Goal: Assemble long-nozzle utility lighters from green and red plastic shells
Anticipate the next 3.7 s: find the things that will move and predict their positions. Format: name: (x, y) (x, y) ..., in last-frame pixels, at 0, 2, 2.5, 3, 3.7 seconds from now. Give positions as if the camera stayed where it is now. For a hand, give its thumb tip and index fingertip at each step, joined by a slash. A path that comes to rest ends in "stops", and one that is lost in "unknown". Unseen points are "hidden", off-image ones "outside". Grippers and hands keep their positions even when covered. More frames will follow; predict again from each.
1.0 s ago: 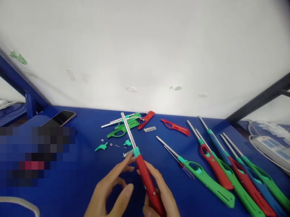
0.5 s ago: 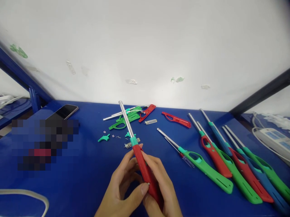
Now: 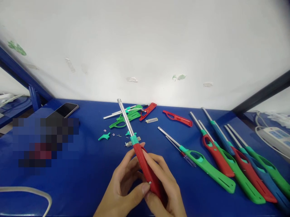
red long-nozzle lighter with teal collar: (140, 157) hidden hidden (144, 162) (143, 161)

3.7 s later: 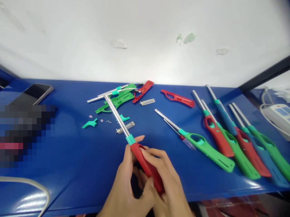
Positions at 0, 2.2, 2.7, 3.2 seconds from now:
red long-nozzle lighter with teal collar: (136, 149) hidden (137, 164) (137, 164)
left hand: (148, 177)/(138, 141) (93, 122)/(98, 116) (104, 120)/(108, 122) (103, 117)/(104, 118)

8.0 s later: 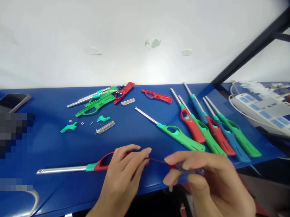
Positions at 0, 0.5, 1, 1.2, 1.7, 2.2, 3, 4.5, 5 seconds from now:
red long-nozzle lighter with teal collar: (101, 165) (99, 167) (99, 166) (98, 167) (93, 166) (98, 168) stops
small screwdriver with translucent handle: hidden (167, 163) (163, 159) (164, 159) hidden hidden (145, 157) hidden hidden
left hand: (142, 158)/(151, 150) (143, 160)/(152, 151) (143, 161)/(152, 148) (145, 160)/(151, 149) (140, 156)/(146, 163) (146, 159)/(151, 155) (145, 157)/(150, 143) (140, 157)/(149, 136) (145, 156)/(149, 137)

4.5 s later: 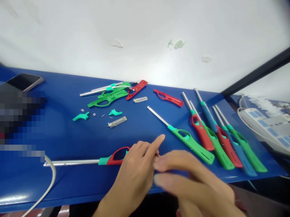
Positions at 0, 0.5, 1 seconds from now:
right hand: (167, 174)/(155, 174) (173, 150)/(171, 151) (180, 151)/(174, 152)

